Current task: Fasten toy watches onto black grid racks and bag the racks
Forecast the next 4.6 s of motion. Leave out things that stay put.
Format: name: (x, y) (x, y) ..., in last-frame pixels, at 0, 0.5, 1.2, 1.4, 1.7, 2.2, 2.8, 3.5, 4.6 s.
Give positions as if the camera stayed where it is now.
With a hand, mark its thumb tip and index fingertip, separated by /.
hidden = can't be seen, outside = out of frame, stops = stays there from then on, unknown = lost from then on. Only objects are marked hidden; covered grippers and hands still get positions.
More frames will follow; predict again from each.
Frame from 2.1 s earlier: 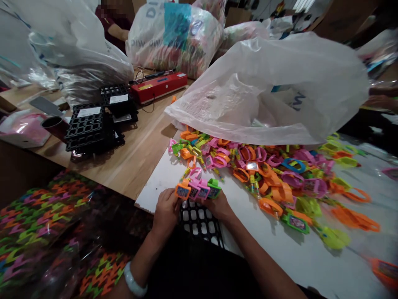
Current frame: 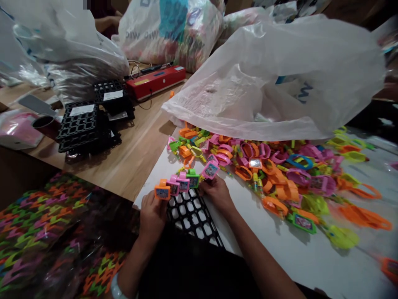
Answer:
black grid rack: (192, 216) (189, 217) (197, 215) (197, 214) (208, 209) (210, 206) (203, 215) (201, 217) (196, 215)
green toy watch: (193, 179) (191, 182) (191, 172) (194, 166) (195, 166) (195, 168) (202, 170) (197, 171) (188, 170)
pink toy watch: (211, 169) (200, 179) (198, 168) (201, 163) (202, 163) (201, 164) (209, 167) (204, 166) (196, 166)
yellow toy watch: hidden hidden (215, 153) (213, 179) (196, 189) (191, 197) (181, 193) (177, 195) (169, 195)
pink toy watch: hidden hidden hidden hidden hidden hidden hidden (217, 172) (179, 190)
left hand: (165, 197)/(168, 194) (165, 198)/(167, 194) (167, 195)/(168, 190) (172, 193)/(172, 192) (174, 193)/(174, 192) (173, 193)/(174, 192) (170, 193)/(176, 188) (178, 206)/(174, 199) (171, 202)/(171, 197)
right hand: (196, 182)/(199, 180) (198, 183)/(196, 179) (207, 167)/(212, 167) (196, 193)/(202, 187) (177, 202)/(183, 198) (182, 202)/(181, 200) (218, 176)/(217, 173) (208, 187)/(208, 182) (218, 177)/(214, 170)

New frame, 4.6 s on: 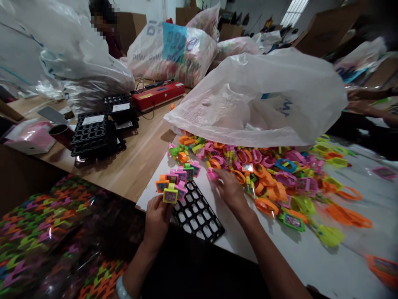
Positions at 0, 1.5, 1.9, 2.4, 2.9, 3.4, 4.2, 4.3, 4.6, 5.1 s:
pink toy watch: (213, 174) (201, 184) (191, 187) (189, 185) hidden hidden hidden hidden hidden hidden
orange toy watch: hidden (237, 177) (237, 177) (229, 182) (216, 188) (205, 179) hidden hidden hidden hidden
green toy watch: hidden hidden hidden hidden hidden hidden hidden hidden (250, 175) (214, 175)
left hand: (172, 202)/(172, 197) (174, 201)/(173, 196) (173, 201)/(173, 196) (171, 203)/(168, 194) (199, 177)/(198, 162) (195, 176)/(197, 161) (210, 170)/(209, 158) stops
right hand: (216, 179)/(212, 172) (189, 192)/(188, 189) (187, 192)/(180, 192) (230, 186)/(230, 178) (222, 181)/(217, 181) (196, 186)/(196, 184) (221, 182)/(220, 179) (240, 182)/(244, 180) (248, 188)/(251, 188) (199, 183)/(200, 182)

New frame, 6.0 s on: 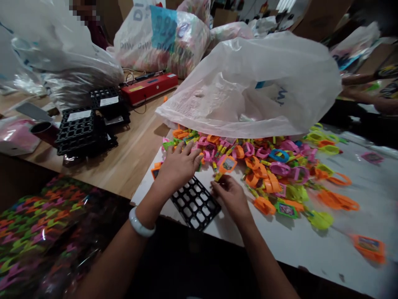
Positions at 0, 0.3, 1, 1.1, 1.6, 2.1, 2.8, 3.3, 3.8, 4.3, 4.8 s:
black grid rack: (194, 202) (194, 202) (194, 202) (194, 202) (194, 202) (194, 202) (194, 202) (194, 202) (194, 202) (194, 202) (190, 210)
orange toy watch: (228, 164) (186, 189) (178, 193) stops
pink toy watch: hidden hidden hidden (218, 162) (194, 183) (188, 189) hidden hidden hidden (184, 188) (187, 188)
orange toy watch: hidden hidden hidden hidden (262, 203) (262, 203) (234, 193) (219, 187) (200, 179) (198, 180) (198, 185)
left hand: (200, 158)/(199, 150) (201, 156)/(200, 152) (201, 157)/(200, 149) (202, 158)/(198, 147) (197, 163)/(194, 149) (199, 166)/(194, 150) (204, 171)/(192, 148) (198, 170)/(191, 150) (199, 168)/(193, 150) (168, 199)/(162, 189) (180, 191)/(180, 192)
right hand: (209, 181)/(212, 177) (174, 198)/(177, 201) (211, 170)/(213, 168) (211, 170)/(215, 168) (184, 190)/(185, 188) (182, 192)/(178, 191) (245, 190)/(243, 189) (229, 195)/(228, 194) (191, 186)/(192, 185) (189, 187)/(186, 183) (193, 191)/(186, 185)

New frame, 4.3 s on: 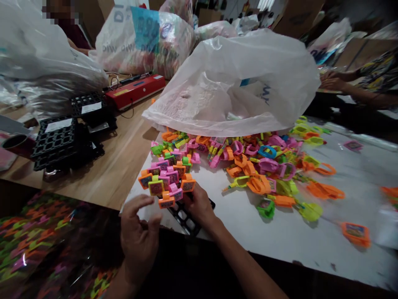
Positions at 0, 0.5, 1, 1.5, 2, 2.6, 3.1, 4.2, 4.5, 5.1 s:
black grid rack: (183, 213) (183, 214) (183, 216) (175, 216) (175, 215) (176, 212) (175, 215) (177, 216) (175, 214) (178, 214)
orange toy watch: (180, 170) (186, 170) (186, 171) (188, 173) (188, 171) (189, 169) (187, 170) (182, 171) (183, 170) (185, 171)
green toy watch: (187, 164) (193, 167) (194, 168) (196, 171) (197, 169) (198, 166) (194, 167) (190, 168) (191, 166) (195, 167)
orange toy watch: (166, 200) (168, 199) (166, 201) (164, 201) (166, 202) (165, 199) (163, 201) (157, 198) (156, 197) (160, 199)
orange toy watch: (188, 184) (188, 189) (189, 189) (188, 191) (189, 189) (189, 185) (189, 188) (181, 190) (182, 189) (185, 189)
left hand: (156, 208)/(149, 198) (173, 195)/(173, 196) (171, 198)/(172, 201) (165, 204)/(170, 202) (165, 204)/(169, 205) (163, 201)/(168, 202) (161, 207)/(162, 200) (174, 204)/(162, 182) (163, 208)/(151, 198) (166, 200)/(168, 200)
right hand: (182, 191)/(178, 187) (186, 194)/(178, 189) (190, 199)/(183, 202) (185, 207)/(178, 203) (180, 203)/(176, 202) (179, 198)/(176, 194) (185, 201)/(182, 196) (178, 193)/(172, 189) (178, 194)/(171, 190) (180, 196)/(174, 196)

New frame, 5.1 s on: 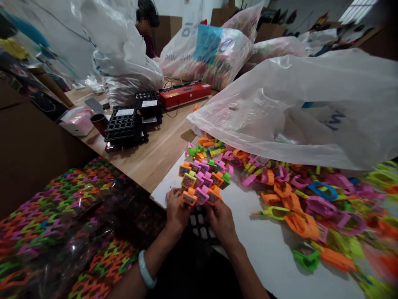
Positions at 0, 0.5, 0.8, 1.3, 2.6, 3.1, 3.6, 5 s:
black grid rack: (199, 218) (198, 217) (214, 212) stops
orange toy watch: (213, 196) (205, 192) (210, 194) hidden hidden hidden hidden hidden
yellow toy watch: (275, 213) (275, 213) (266, 212) (252, 209) (219, 190) hidden hidden hidden
pink toy watch: hidden hidden hidden hidden hidden (241, 188) (245, 191) (225, 187)
left hand: (190, 200)/(192, 201) (192, 197)/(191, 196) (176, 194)/(172, 184) (231, 180)/(229, 165) (227, 182)/(229, 165) (228, 185)/(230, 165) (228, 183)/(229, 164) (228, 183)/(233, 166)
right hand: (206, 201)/(200, 199) (204, 200)/(197, 196) (256, 211)/(252, 204) (248, 223)/(253, 226) (247, 184)/(241, 172) (247, 182)/(242, 174) (246, 190)/(239, 185) (217, 191)/(214, 184)

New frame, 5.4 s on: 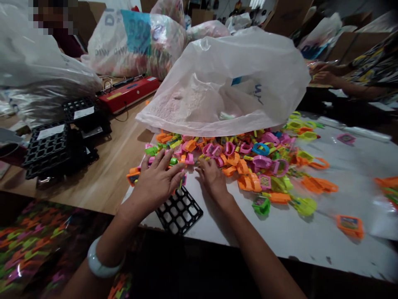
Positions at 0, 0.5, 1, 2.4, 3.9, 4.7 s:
pink toy watch: hidden (217, 181) (176, 203) hidden hidden hidden
orange toy watch: hidden hidden hidden (213, 175) (174, 200) (178, 198)
left hand: (183, 175)/(184, 166) (175, 175)/(177, 157) (173, 175)/(176, 159) (180, 175)/(180, 160) stops
right hand: (198, 171)/(196, 164) (206, 182)/(210, 184) (163, 215)/(166, 216) (224, 176)/(219, 173) (170, 202)/(168, 201) (173, 204)/(169, 204)

